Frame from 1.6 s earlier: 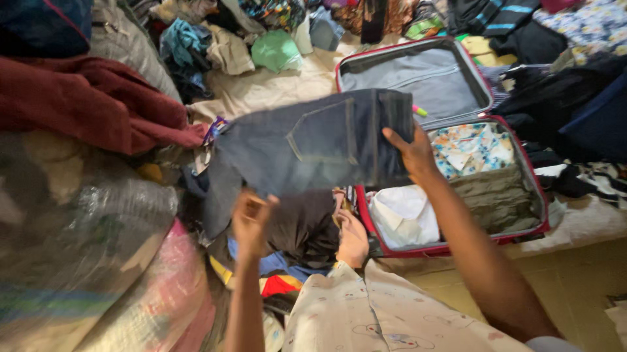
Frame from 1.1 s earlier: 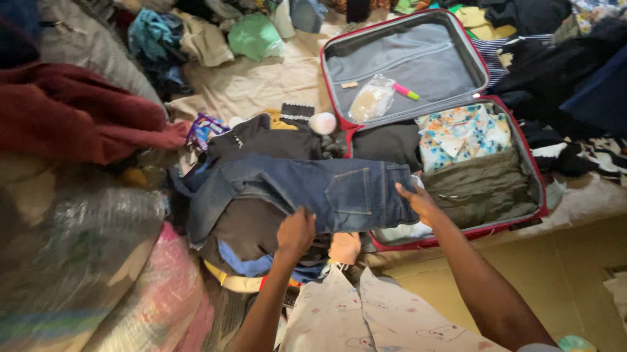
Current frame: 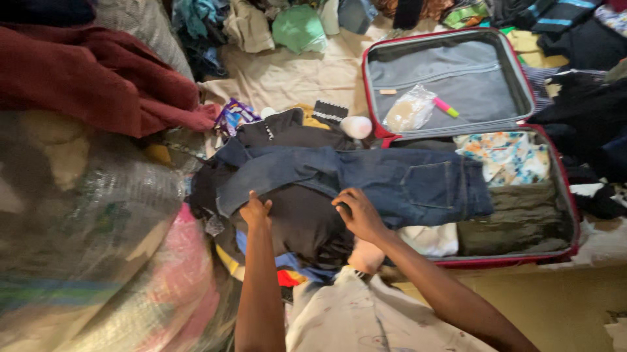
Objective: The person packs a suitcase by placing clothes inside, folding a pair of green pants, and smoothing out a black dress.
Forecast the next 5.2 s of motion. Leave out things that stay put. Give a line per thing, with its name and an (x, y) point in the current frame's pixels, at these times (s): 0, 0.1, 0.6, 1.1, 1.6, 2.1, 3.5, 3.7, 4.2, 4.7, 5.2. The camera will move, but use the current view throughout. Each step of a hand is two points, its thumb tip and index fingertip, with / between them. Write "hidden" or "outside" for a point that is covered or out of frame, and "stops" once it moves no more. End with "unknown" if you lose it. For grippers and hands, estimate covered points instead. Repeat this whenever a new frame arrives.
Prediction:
dark blue jeans: (348, 178) (346, 179) (333, 175) (343, 165) (337, 174) (312, 176) (310, 175) (307, 178) (410, 195) (403, 177) (400, 181)
left hand: (252, 186)/(257, 195) (238, 191)/(245, 198) (225, 154)/(221, 160) (263, 148)/(241, 154) (212, 165)/(219, 164) (175, 152)/(196, 140) (151, 136)/(170, 124) (140, 147)/(160, 134) (374, 165)/(379, 139) (395, 185)/(393, 168) (333, 163)/(319, 164)
right hand: (339, 209)/(336, 202) (331, 208)/(329, 205) (253, 191)/(258, 155) (321, 124)/(306, 125) (273, 144)/(271, 152) (216, 182)/(213, 155) (343, 206)/(366, 189) (310, 200)/(332, 175) (423, 180)/(401, 162) (475, 182)/(471, 180) (473, 175)/(480, 169)

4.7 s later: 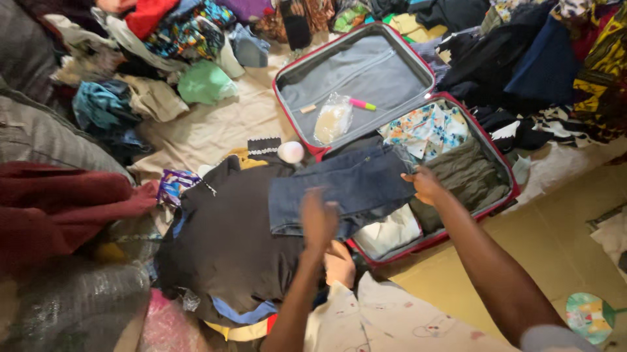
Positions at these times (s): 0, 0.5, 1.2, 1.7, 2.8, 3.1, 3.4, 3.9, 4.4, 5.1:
dark blue jeans: (343, 189) (344, 192) (285, 237) (230, 288) (237, 283) (261, 262) (252, 271) (261, 263) (262, 265) (248, 296)
left hand: (331, 205)/(324, 190) (278, 201)/(266, 206) (211, 278)/(208, 287) (172, 334)/(175, 327) (196, 311)/(176, 300) (255, 275)/(251, 273) (250, 283)/(226, 269) (234, 264)/(218, 249) (240, 276)/(237, 281) (251, 295)/(234, 289)
right hand: (404, 168)/(402, 167) (402, 161)/(407, 153) (344, 187)/(348, 181) (224, 297)/(214, 272) (219, 330)/(201, 310) (269, 318)/(257, 297) (277, 306)/(279, 293) (260, 269)/(263, 253) (272, 275)/(248, 255) (247, 274)/(233, 293)

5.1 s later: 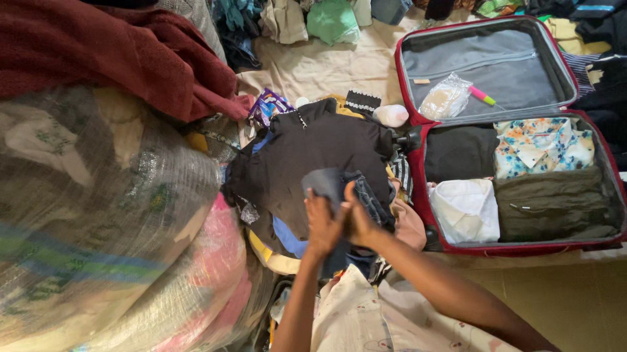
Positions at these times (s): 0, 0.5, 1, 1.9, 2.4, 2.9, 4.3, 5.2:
dark blue jeans: (341, 205) (358, 204) (360, 201) (484, 199) (555, 196) (561, 132) (554, 123) (561, 153)
black dress with white trim: (299, 161) (299, 161) (299, 161) (299, 161) (299, 161) (299, 161) (299, 161) (317, 171)
left hand: (346, 205)/(329, 196) (375, 207)/(351, 181) (352, 186)/(327, 183) (407, 197)/(430, 194) (519, 205)/(491, 184) (533, 140)/(511, 133) (548, 133)/(528, 109) (322, 209)/(302, 216)
right hand: (351, 185)/(326, 199) (360, 177)/(373, 170) (367, 171)/(376, 179) (516, 208)/(513, 193) (606, 217)/(587, 205) (587, 142)/(595, 139) (545, 134)/(566, 114) (381, 204)/(376, 198)

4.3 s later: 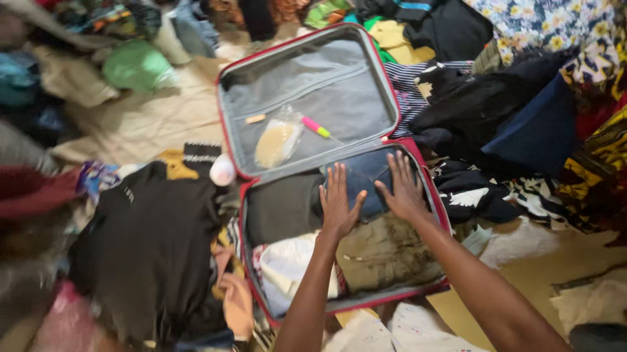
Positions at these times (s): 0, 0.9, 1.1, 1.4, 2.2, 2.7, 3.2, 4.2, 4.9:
dark blue jeans: (367, 181) (353, 242) stops
black dress with white trim: (147, 249) (168, 253) (181, 243) (156, 267) (202, 281) (188, 290) outside (210, 259) (200, 266)
left hand: (364, 193)/(341, 166) outside (109, 341)/(115, 346) outside outside outside outside (272, 351)/(259, 311) (252, 330)/(249, 298)
right hand: (374, 183)/(392, 154) outside/(148, 351) outside outside outside outside outside (312, 313)/(333, 297) (265, 334)/(268, 321)

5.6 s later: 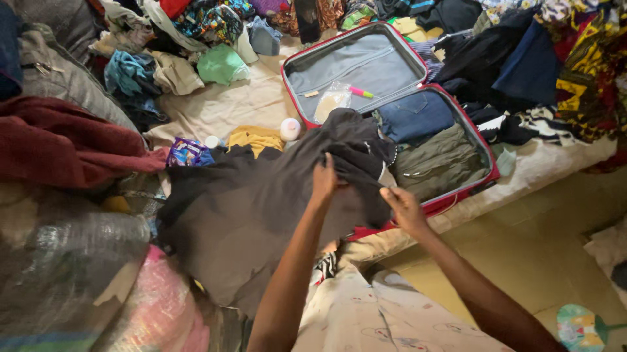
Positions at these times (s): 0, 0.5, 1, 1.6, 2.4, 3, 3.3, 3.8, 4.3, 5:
black dress with white trim: (279, 205) (282, 200) (285, 197) (292, 204) (286, 193) (285, 197) (282, 198) (287, 190) (291, 186) (291, 180)
left hand: (327, 153)/(337, 160) (352, 151)/(355, 166) (365, 183)/(364, 177) (373, 171)/(353, 175) (328, 188)/(336, 184) (338, 184)/(348, 178) (343, 190)/(350, 191) (383, 189)/(383, 174) (331, 152)/(333, 161) (401, 147)/(373, 137)
right hand: (384, 192)/(384, 202) (346, 249)/(354, 215) (390, 194)/(374, 197) (381, 203)/(379, 184) (382, 221)/(391, 209) (388, 225)/(390, 220) (371, 214)/(372, 204) (370, 222)/(372, 211) (396, 201)/(403, 209) (378, 170)/(376, 168)

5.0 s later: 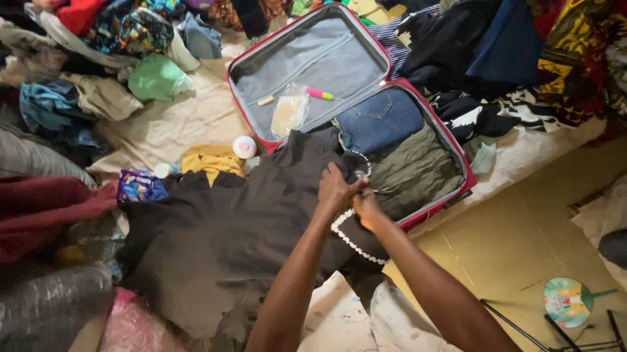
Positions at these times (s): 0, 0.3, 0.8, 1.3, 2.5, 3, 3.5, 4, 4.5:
black dress with white trim: (253, 230) (257, 230) (246, 229) (241, 225) (247, 224) (255, 224) (259, 231) (266, 238) (252, 256)
left hand: (366, 181)/(336, 169) (327, 175)/(324, 171) (298, 195)/(307, 195) (287, 193)/(304, 196) (328, 145)/(328, 138) (337, 155)/(326, 132) (330, 213)/(316, 194) (297, 275)/(292, 274) (256, 299)/(281, 278)
right hand: (349, 194)/(348, 191) (344, 195)/(346, 193) (320, 182)/(322, 180) (307, 205)/(297, 169) (340, 236)/(351, 204) (378, 227)/(383, 218) (379, 227)/(385, 216) (377, 268)/(381, 251) (388, 260)/(384, 251)

